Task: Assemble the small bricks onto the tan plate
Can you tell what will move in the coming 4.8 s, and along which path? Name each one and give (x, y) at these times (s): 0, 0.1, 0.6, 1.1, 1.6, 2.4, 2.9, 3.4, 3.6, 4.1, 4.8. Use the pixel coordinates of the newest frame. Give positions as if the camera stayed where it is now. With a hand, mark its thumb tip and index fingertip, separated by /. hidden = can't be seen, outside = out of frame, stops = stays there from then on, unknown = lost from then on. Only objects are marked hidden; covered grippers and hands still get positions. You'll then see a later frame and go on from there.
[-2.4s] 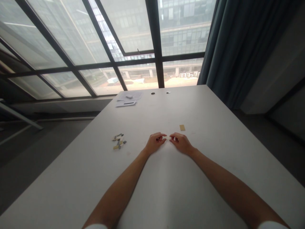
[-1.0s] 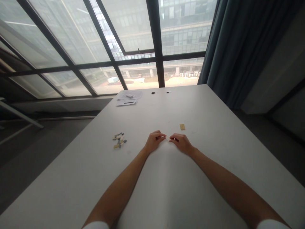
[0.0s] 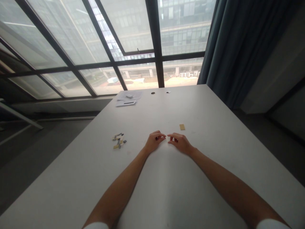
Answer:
small white brick: (167, 139) (167, 139) (167, 139) (167, 139) (167, 139) (190, 121) (186, 128) stops
right hand: (169, 142)/(167, 137) (169, 142)/(167, 137) (169, 143)/(167, 138) (168, 142)/(167, 138) (168, 143)/(167, 139) (189, 122)/(191, 120) (186, 130)/(186, 126) stops

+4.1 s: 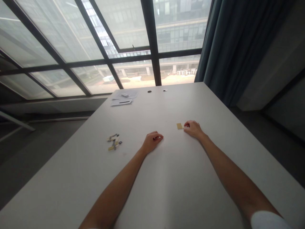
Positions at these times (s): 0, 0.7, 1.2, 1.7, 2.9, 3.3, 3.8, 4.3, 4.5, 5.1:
left hand: (162, 137)/(163, 138) (162, 137)/(163, 138) (162, 137)/(163, 138) (164, 137)/(165, 138) (166, 135)/(167, 135) (136, 126)/(137, 126) (126, 133)/(125, 132) (126, 134)/(126, 133) (127, 134)/(126, 134) (137, 124)/(136, 124)
right hand: (185, 128)/(185, 127) (185, 128)/(185, 127) (179, 122)/(178, 123) (166, 144)/(168, 146) (169, 143)/(172, 146) (171, 143)/(174, 146) (173, 142)/(176, 145) stops

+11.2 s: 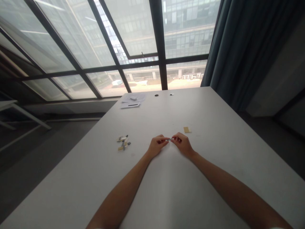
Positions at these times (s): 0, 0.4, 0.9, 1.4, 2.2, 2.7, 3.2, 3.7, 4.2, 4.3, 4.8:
small gray brick: (170, 139) (170, 139) (169, 139) (169, 140) (168, 141) (167, 142) (168, 143) (170, 140) (195, 123) (193, 126) (193, 131)
right hand: (171, 140)/(172, 140) (172, 140)/(172, 141) (170, 141)/(172, 142) (169, 141)/(172, 143) (169, 143)/(168, 138) (168, 145)/(166, 139) (168, 146)/(167, 141) (171, 142)/(170, 136) (194, 125)/(195, 121) (193, 128)/(194, 125) (193, 133)/(193, 129)

